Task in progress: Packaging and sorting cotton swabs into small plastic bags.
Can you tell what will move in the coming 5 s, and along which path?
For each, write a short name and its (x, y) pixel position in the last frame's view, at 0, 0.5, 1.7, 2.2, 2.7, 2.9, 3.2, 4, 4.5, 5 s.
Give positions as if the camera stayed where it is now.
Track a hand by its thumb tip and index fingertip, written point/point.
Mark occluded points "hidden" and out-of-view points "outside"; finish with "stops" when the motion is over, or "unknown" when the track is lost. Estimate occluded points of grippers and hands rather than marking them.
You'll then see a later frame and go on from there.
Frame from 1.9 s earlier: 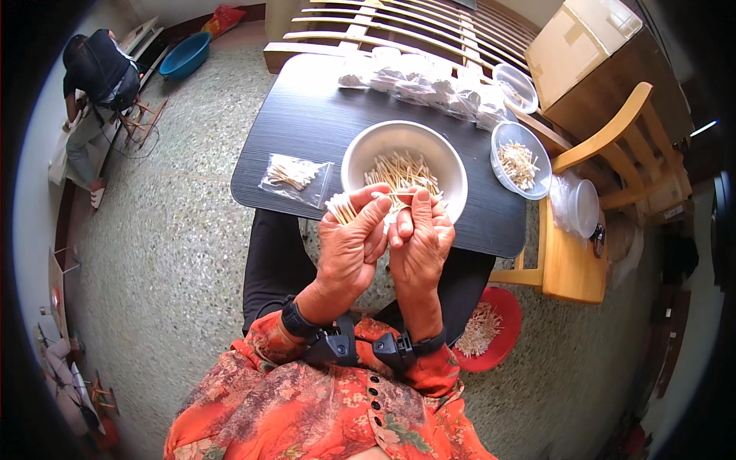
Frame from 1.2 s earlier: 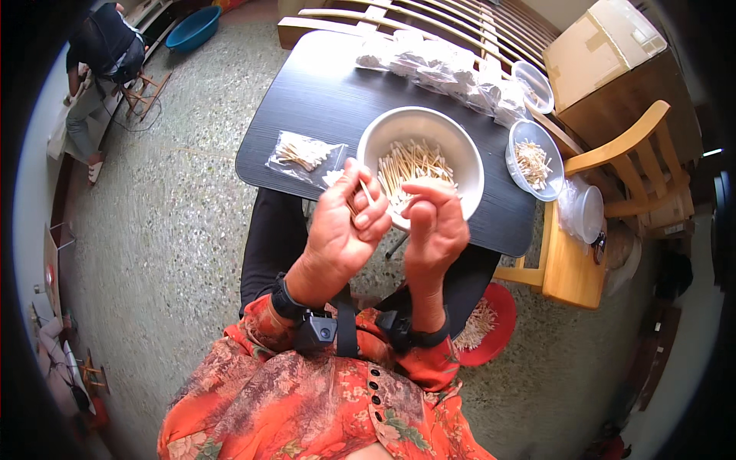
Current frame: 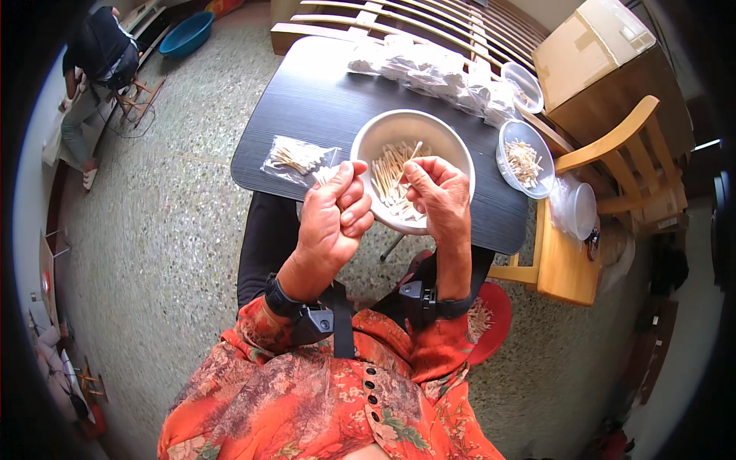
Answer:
bundle of cotton swabs: (328, 177) (352, 196) (329, 182) (313, 176) (316, 177) (318, 178) (345, 186) (350, 193) (358, 189) (338, 192)
wooden cotton swab: (409, 162) (404, 175) (359, 192) hidden hidden hidden hidden hidden hidden hidden
wooden cotton swab: hidden hidden hidden hidden hidden hidden (425, 167) (413, 176) (411, 180) (352, 180)
left hand: (345, 165)/(361, 169) (395, 190)/(398, 176) (336, 159)/(354, 181) (318, 155)/(335, 165) (330, 159)/(344, 170) (334, 160)/(348, 171) (370, 175)/(387, 177) (383, 180)/(395, 173) (380, 170)/(398, 177) (331, 150)/(349, 157)
right hand: (410, 165)/(407, 169) (422, 177)/(425, 171) (392, 198)/(398, 198) (393, 194)/(396, 192) (394, 194)/(401, 194) (397, 184)/(403, 184) (428, 166)/(425, 160) (426, 178)/(423, 171) (412, 184)/(415, 184) (415, 185)/(414, 182)

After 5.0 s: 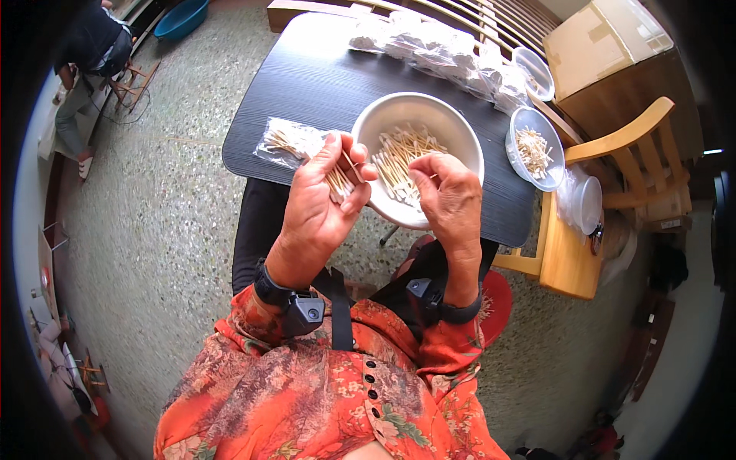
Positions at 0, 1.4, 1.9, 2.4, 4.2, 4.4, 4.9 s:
bundle of cotton swabs: (336, 179) (357, 180) (354, 185) (354, 184) (326, 167) (324, 166) (337, 168)
wooden cotton swab: hidden (441, 153) (421, 161) (418, 169) hidden hidden hidden
left hand: (328, 132)/(348, 141) (386, 174)/(404, 170) (393, 177)/(407, 168) (384, 165)/(403, 170) (339, 147)/(352, 174) (340, 148)/(352, 175) (365, 161)/(385, 159)
right hand: (420, 171)/(419, 168) (457, 151)/(453, 144) (443, 161)/(439, 162) (424, 173)/(430, 172) (401, 154)/(404, 153) (406, 158)/(410, 157) (425, 154)/(425, 152)

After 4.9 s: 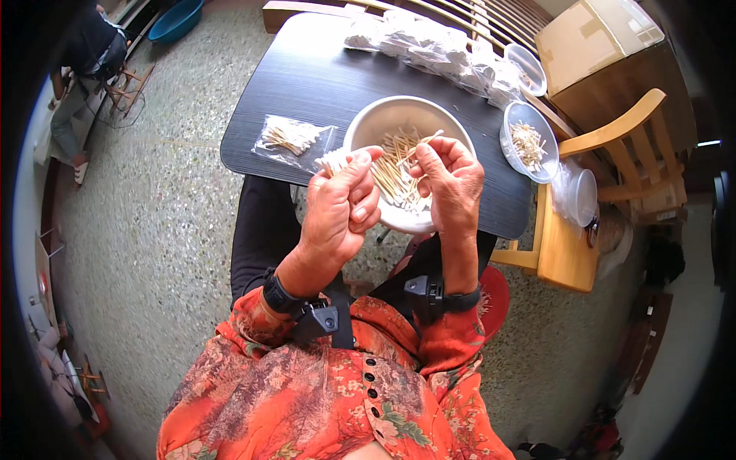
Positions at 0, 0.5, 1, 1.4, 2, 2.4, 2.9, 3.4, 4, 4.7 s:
bundle of cotton swabs: (335, 163) (349, 175) (341, 176) (328, 167) (325, 173) (327, 177) (331, 183) (328, 163) (344, 178) (341, 174)
wooden cotton swab: (421, 147) (418, 159) (408, 164) (387, 167) (332, 164) hidden hidden hidden hidden hidden
wooden cotton swab: hidden hidden hidden hidden hidden hidden hidden (412, 148) (417, 157) (400, 164)
left hand: (362, 156)/(382, 153) (388, 172)/(401, 161) (376, 163)/(382, 168) (352, 146)/(365, 166) (305, 131)/(325, 143) (317, 137)/(333, 144) (325, 139)/(341, 150) (349, 151)/(364, 158) (384, 172)/(396, 162) (369, 158)/(386, 168)
right hand: (421, 148)/(421, 147) (431, 159)/(432, 153) (435, 163)/(427, 157) (407, 169)/(407, 180) (385, 180)/(391, 177) (384, 179)/(391, 178) (392, 172)/(398, 170) (413, 151)/(411, 146) (432, 157)/(431, 150) (412, 169)/(410, 166)

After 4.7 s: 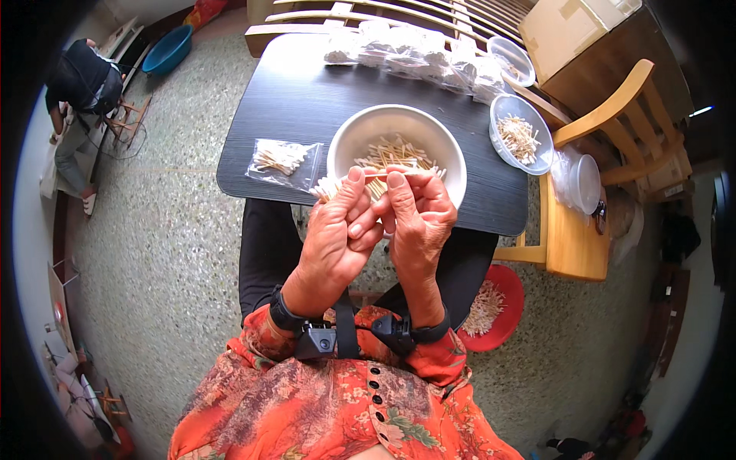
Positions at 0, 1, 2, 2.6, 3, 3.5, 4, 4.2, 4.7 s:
bundle of cotton swabs: (327, 190) (298, 181) (319, 182) (339, 195) (336, 198) (333, 196) (320, 192) (320, 192) (308, 183)
wooden cotton swab: hidden hidden (413, 151) (405, 173) (398, 179) (398, 184) (385, 183) (375, 185) (343, 190)
left hand: (352, 172)/(369, 179) (307, 158)/(324, 168) (336, 168)/(350, 177) (380, 191)/(386, 179) (367, 179)/(375, 193) (367, 178)/(359, 204) (362, 179)/(364, 182) (357, 178)/(367, 178) (320, 164)/(338, 182)
right hand: (394, 178)/(393, 175) (396, 171)/(402, 172) (408, 162)/(408, 162) (407, 176)/(406, 169) (393, 185)/(394, 179) (432, 185)/(418, 183) (409, 181)/(400, 186) (395, 184)/(387, 187) (389, 189)/(394, 185)

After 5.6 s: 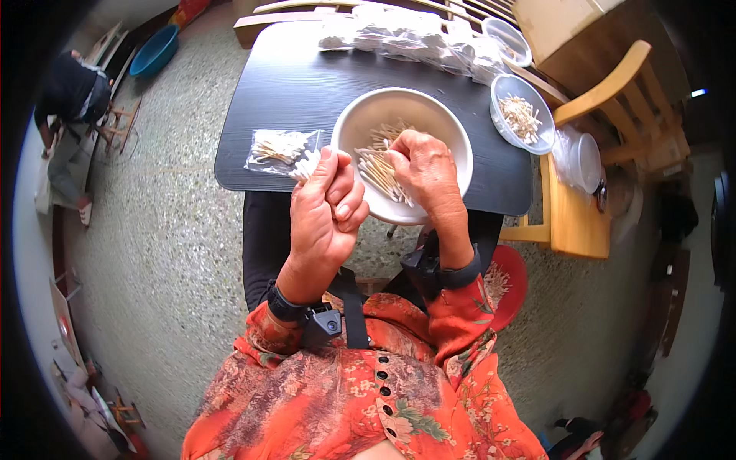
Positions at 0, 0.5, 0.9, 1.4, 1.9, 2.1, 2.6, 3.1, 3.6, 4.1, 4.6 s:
bundle of cotton swabs: (308, 170) (337, 185) (344, 188) (341, 176) (320, 174) (333, 193) (299, 170) (302, 169) (305, 170) (321, 180) (322, 185)
wooden cotton swab: hidden (410, 154) (401, 163) (395, 167) (345, 184) (351, 181) hidden hidden hidden hidden hidden
left hand: (323, 150)/(341, 161) (383, 177)/(387, 160) (386, 170)/(390, 155) (363, 157)/(385, 160) (324, 149)/(345, 174) (312, 146)/(335, 163) (312, 148)/(327, 163) (319, 151)/(333, 166) (321, 155)/(336, 168) (350, 165)/(368, 156) (356, 162)/(372, 155)
right hand: (392, 152)/(399, 152) (424, 150)/(423, 148) (423, 160)/(421, 153) (403, 171)/(407, 169) (385, 187)/(393, 176) (414, 161)/(418, 157) (377, 166)/(385, 164) (374, 167)/(383, 163) (379, 159)/(382, 152) (420, 145)/(414, 139) (411, 155)/(404, 150)

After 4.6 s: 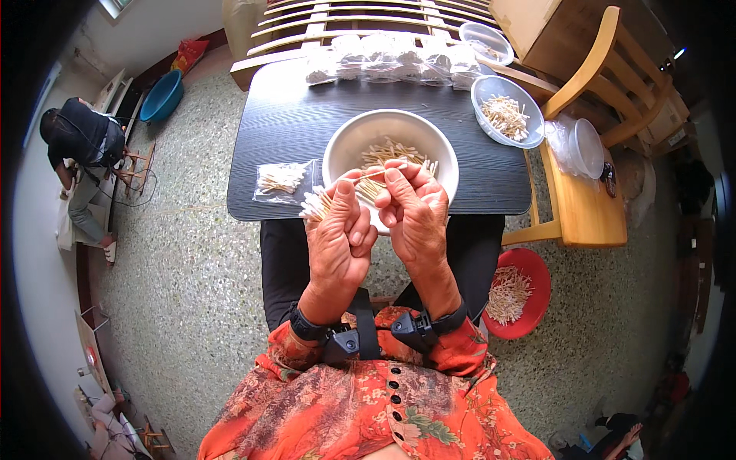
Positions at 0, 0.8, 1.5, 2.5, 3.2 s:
bundle of cotton swabs: (317, 206) (302, 212) (297, 255) (304, 248) (290, 253)
wooden cotton swab: (377, 172) (355, 198) (340, 252) (343, 250) (349, 251)
left hand: (344, 182)/(360, 174) (325, 190)/(336, 203) (309, 234)/(320, 260) (311, 231)/(336, 239) (302, 243)/(321, 262)
right hand: (394, 169)/(390, 166) (367, 198)/(372, 197) (347, 252)/(356, 260) (354, 255)/(350, 260) (347, 259)/(350, 248)

